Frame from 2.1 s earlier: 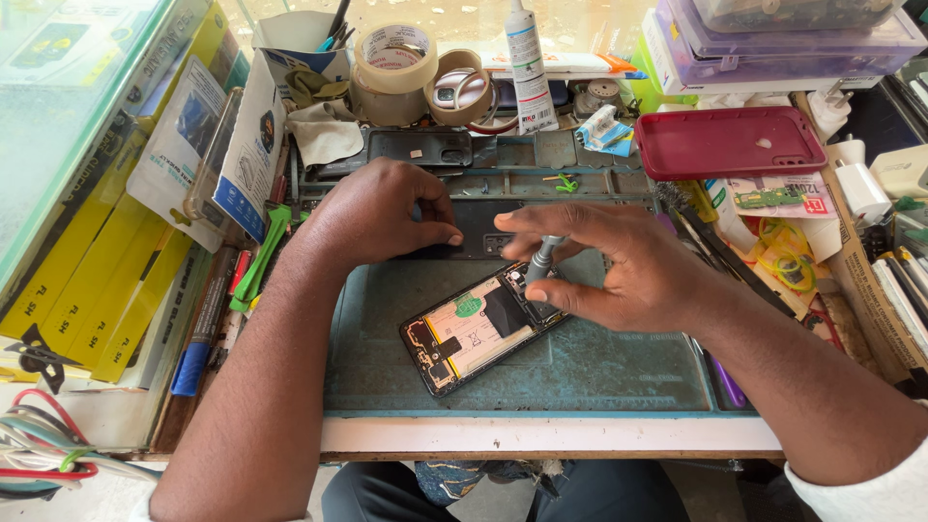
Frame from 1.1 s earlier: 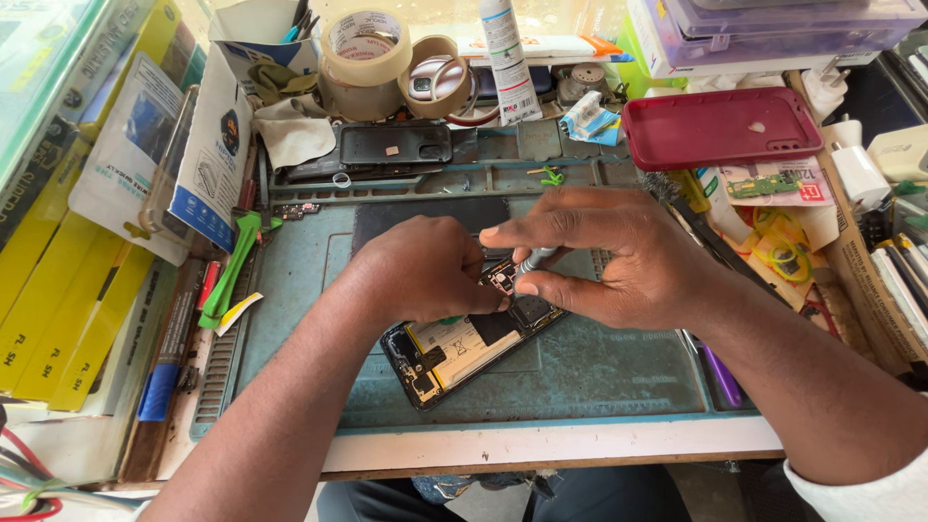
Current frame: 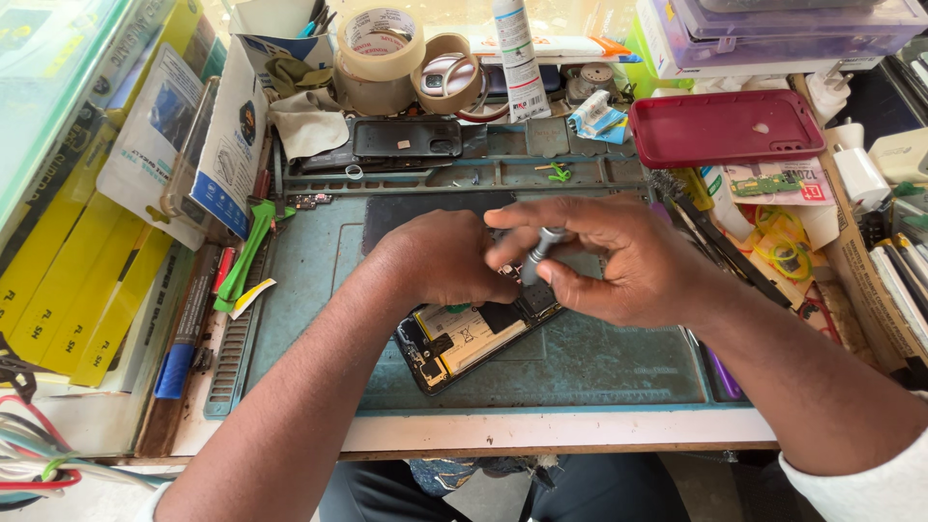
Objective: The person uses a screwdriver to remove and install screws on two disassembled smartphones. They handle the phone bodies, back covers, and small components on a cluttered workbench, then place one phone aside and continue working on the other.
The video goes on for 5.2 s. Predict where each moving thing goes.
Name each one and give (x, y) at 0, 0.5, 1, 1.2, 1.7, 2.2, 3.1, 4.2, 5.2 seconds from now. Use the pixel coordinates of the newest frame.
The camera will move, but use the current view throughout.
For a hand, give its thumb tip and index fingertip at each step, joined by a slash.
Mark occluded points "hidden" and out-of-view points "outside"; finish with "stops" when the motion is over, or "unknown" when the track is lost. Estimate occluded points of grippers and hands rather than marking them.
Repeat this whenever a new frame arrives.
grey precision screwdriver: (539, 255) (538, 242) (537, 243) (546, 235) (536, 249) (535, 250) (538, 249) (538, 238) (574, 239)
right hand: (531, 275)/(494, 218) (527, 278)/(497, 192) (541, 271)/(501, 178) (544, 265)/(510, 172) (535, 283)/(494, 202) (535, 278)/(495, 199) (537, 279)/(500, 191) (539, 267)/(504, 183) (542, 258)/(519, 234)

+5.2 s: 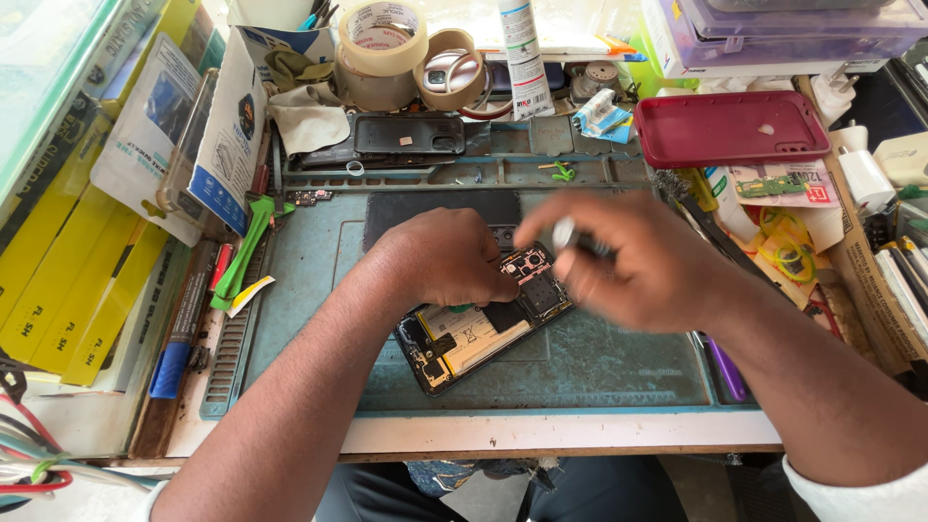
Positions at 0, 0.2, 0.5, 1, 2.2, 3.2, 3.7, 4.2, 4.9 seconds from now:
grey precision screwdriver: (577, 239) (557, 276) (550, 278) (538, 289) (554, 272) (531, 281) (556, 236) (569, 231) (539, 201)
left hand: (506, 299)/(477, 300) (511, 298)/(477, 300) (510, 297)/(478, 300) (502, 294)/(478, 291) (507, 293)/(483, 297) (500, 292)/(477, 293) (509, 253)/(507, 254) (514, 230)/(522, 225) (446, 217)/(446, 206)
right hand: (545, 258)/(522, 234) (529, 301)/(538, 288) (527, 306)/(533, 284) (533, 312)/(539, 272) (540, 299)/(545, 278) (532, 308)/(536, 279) (529, 257)/(545, 236) (521, 235)/(535, 216) (531, 211)/(510, 167)

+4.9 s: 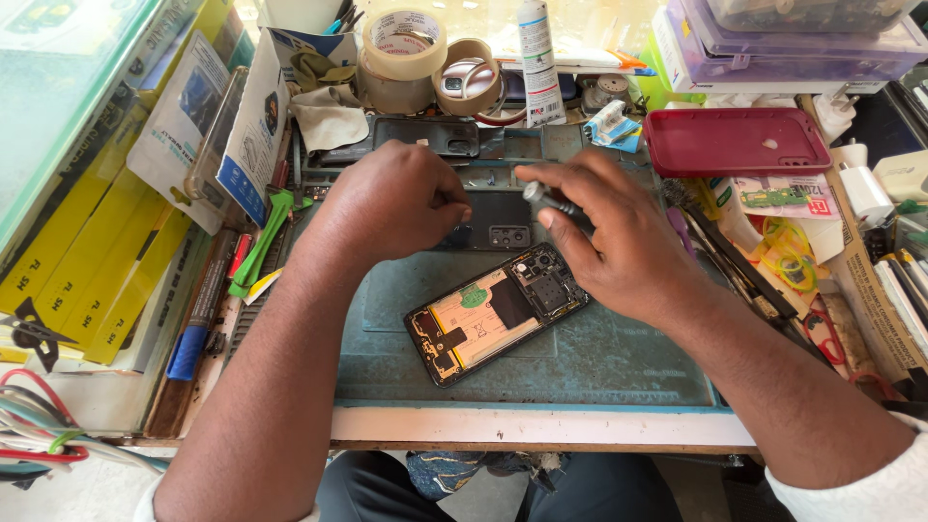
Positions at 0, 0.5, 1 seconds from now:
grey precision screwdriver: (552, 203) (574, 185) (547, 229)
left hand: (460, 217)/(460, 206) (478, 269)/(479, 251) (489, 292)/(505, 275)
right hand: (544, 213)/(525, 169) (559, 206)/(551, 154) (535, 231)/(522, 178)

